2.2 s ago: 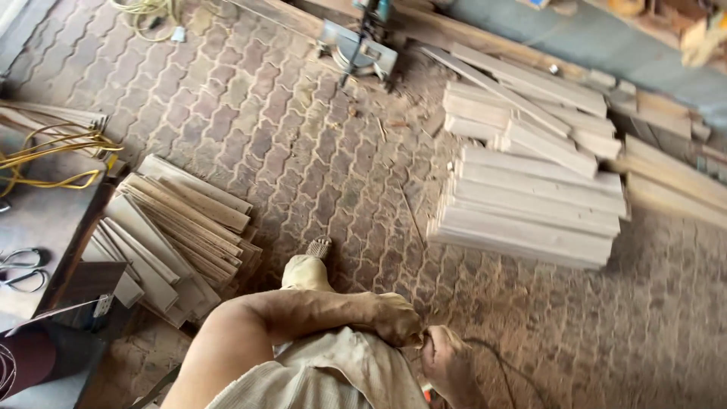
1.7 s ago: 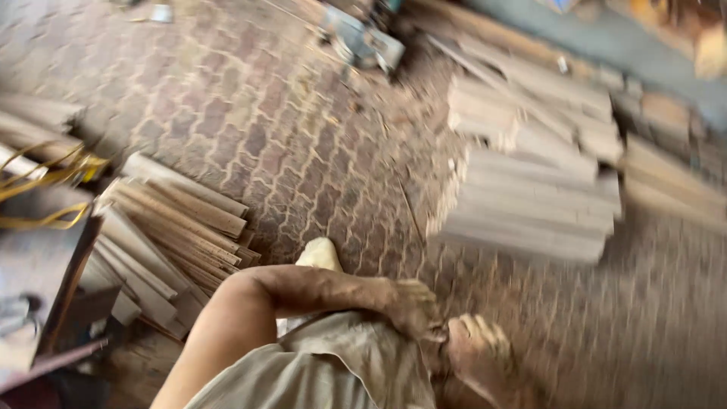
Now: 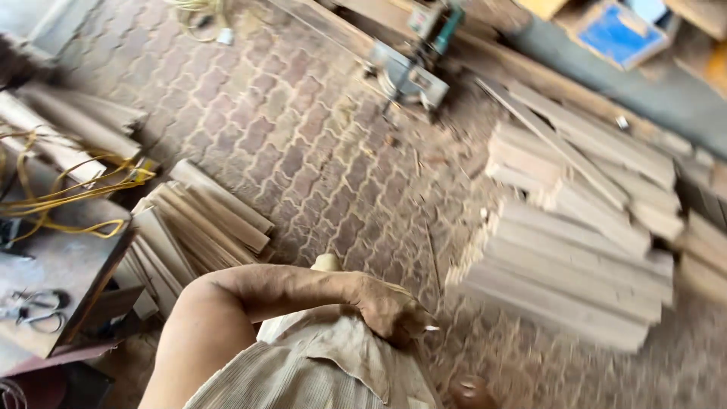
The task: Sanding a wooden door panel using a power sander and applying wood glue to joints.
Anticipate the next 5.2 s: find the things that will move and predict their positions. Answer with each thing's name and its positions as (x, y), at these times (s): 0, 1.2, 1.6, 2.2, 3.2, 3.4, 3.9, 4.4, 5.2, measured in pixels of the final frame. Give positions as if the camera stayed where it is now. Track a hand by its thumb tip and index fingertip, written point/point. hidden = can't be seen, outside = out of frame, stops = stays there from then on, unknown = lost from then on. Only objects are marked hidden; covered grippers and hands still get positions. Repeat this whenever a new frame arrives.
small white glue bottle: (425, 328) hidden outside hidden hidden hidden hidden hidden outside
left hand: (401, 337)/(395, 332) outside outside outside outside outside outside outside outside

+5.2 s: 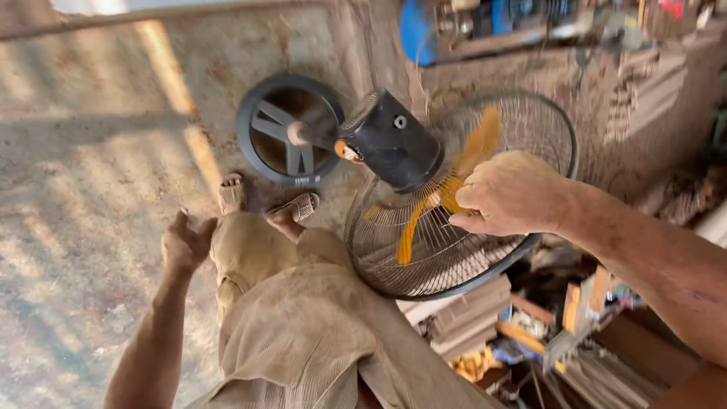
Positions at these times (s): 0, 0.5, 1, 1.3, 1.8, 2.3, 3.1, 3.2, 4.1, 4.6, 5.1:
black pedestal fan with orange blades: (409, 170) (392, 175) (394, 171) (395, 169) (386, 154) (395, 166) (407, 173) (407, 173) (407, 173) (407, 173) hidden
small white glue bottle: (185, 218) (258, 191) (302, 142) (365, 117) (336, 112) (357, 119) (516, 302) (521, 287) (601, 189) (585, 208) (628, 179)
left hand: (216, 221)/(198, 219) (296, 204)/(279, 203) (323, 152)/(310, 144) (377, 128)/(370, 119) (352, 119)/(338, 119) (377, 125)/(368, 123) (524, 312)/(518, 305) (529, 297)/(522, 293) (605, 196)/(599, 179) (584, 222)/(581, 205) (629, 199)/(620, 197)
right hand: (456, 215)/(490, 207) (439, 217)/(455, 216) (343, 221)/(346, 223) (335, 194)/(334, 199) (329, 199)/(326, 196) (356, 279)/(355, 274) (419, 291)/(413, 286) (421, 291)/(416, 288) (593, 195)/(587, 179) (587, 213)/(580, 212) (623, 205)/(604, 199)

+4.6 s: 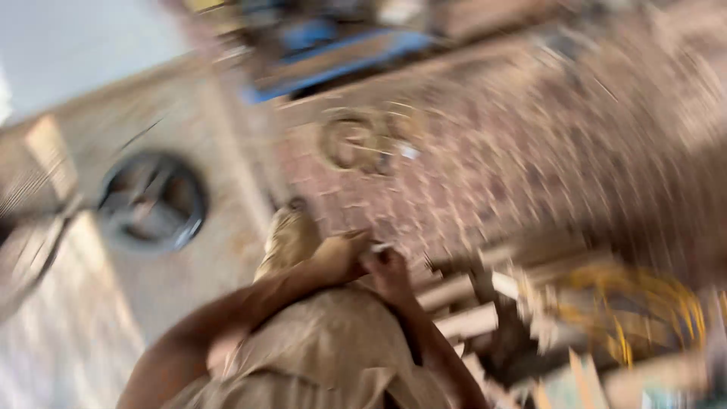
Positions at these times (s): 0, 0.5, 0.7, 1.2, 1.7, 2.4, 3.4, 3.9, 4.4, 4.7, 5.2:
small white glue bottle: (375, 248) (511, 192) (559, 172) (666, 129) outside outside outside outside outside outside outside
left hand: (371, 271)/(370, 242) (477, 225)/(468, 224) (541, 183)/(514, 165) (670, 140)/(654, 130) outside outside outside outside outside outside outside
right hand: (361, 255)/(364, 253) (465, 237)/(458, 229) (492, 248)/(489, 248) (545, 253)/(536, 250) (710, 237)/(694, 239) outside outside outside outside outside outside

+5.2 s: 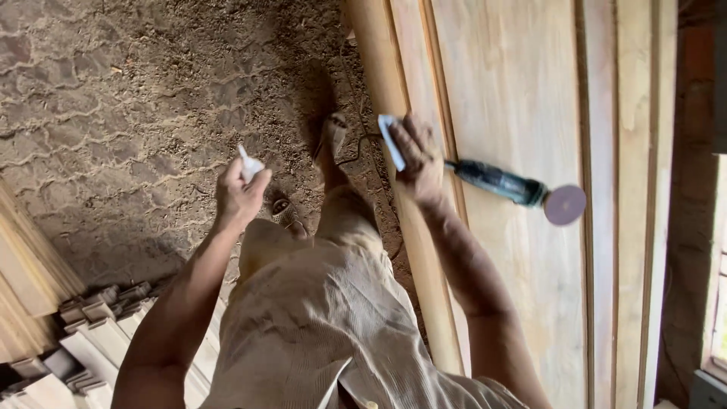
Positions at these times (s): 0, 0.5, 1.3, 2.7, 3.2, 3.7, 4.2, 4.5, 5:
small white glue bottle: (250, 167) (275, 73) outside outside outside outside outside outside outside
light blue sandpaper piece: (393, 141) (397, 9) outside outside outside (403, 27) (402, 27) (414, 7) (416, 1)
left hand: (265, 168)/(259, 164) (294, 79)/(284, 75) outside outside outside outside outside outside outside
right hand: (402, 145)/(387, 118) (398, 50)/(388, 7) (389, 11)/outside outside (391, 37)/(382, 12) (397, 57)/(396, 36) (396, 56)/(396, 36) (409, 43)/(401, 21) (416, 35)/(402, 19)

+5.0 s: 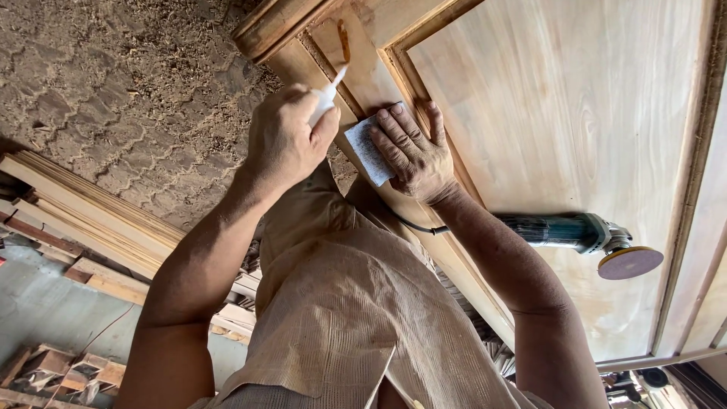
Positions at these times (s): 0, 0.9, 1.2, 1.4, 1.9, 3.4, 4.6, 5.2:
small white glue bottle: (324, 102) (314, 66) (330, 67) (340, 84) (341, 84) (327, 92) outside outside
light blue sandpaper piece: (373, 148) (371, 147) (370, 148) (371, 149) (371, 149) (371, 146) (646, 45) outside
left hand: (331, 106)/(317, 118) (327, 71)/(312, 69) (341, 75)/(322, 86) (349, 87)/(335, 94) (349, 86)/(337, 93) (340, 100)/(319, 108) outside outside
right hand: (389, 161)/(368, 127) (378, 150)/(371, 125) (378, 154)/(372, 127) (378, 152)/(371, 129) (377, 152)/(371, 127) (369, 159)/(368, 127) (631, 67)/(695, 5) outside

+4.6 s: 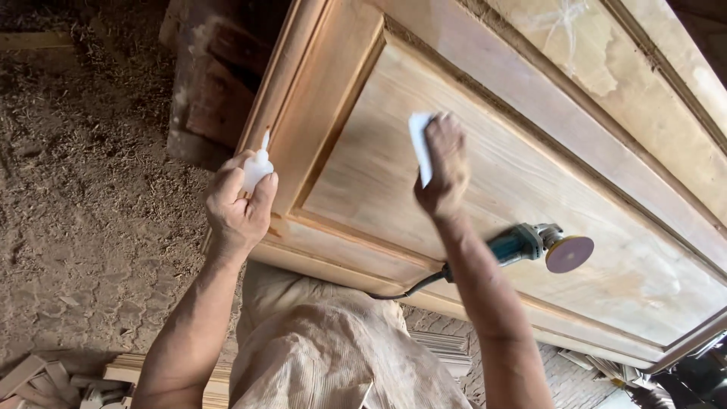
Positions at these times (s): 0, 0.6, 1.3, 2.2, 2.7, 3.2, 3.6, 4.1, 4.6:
small white glue bottle: (257, 172) (211, 127) (239, 138) (364, 44) (367, 40) (355, 25) (354, 28) (348, 36) (361, 38)
light blue sandpaper piece: (421, 147) (346, 21) (361, 26) (513, 37) (510, 39) (511, 37) (509, 39) (507, 44) (506, 46)
left hand: (271, 173)/(260, 181) (224, 132)/(216, 145) (258, 147)/(247, 146) (370, 52)/(359, 58) (373, 46)/(361, 60) (364, 33)/(348, 50) (363, 33)/(349, 49) (359, 42)/(346, 48) (368, 43)/(354, 62)
right hand: (429, 155)/(423, 124) (355, 40)/(359, 1) (364, 45)/(363, 11) (507, 61)/(516, 26) (502, 63)/(515, 27) (505, 62)/(516, 26) (502, 62)/(514, 28) (506, 65)/(515, 28) (503, 72)/(514, 27)

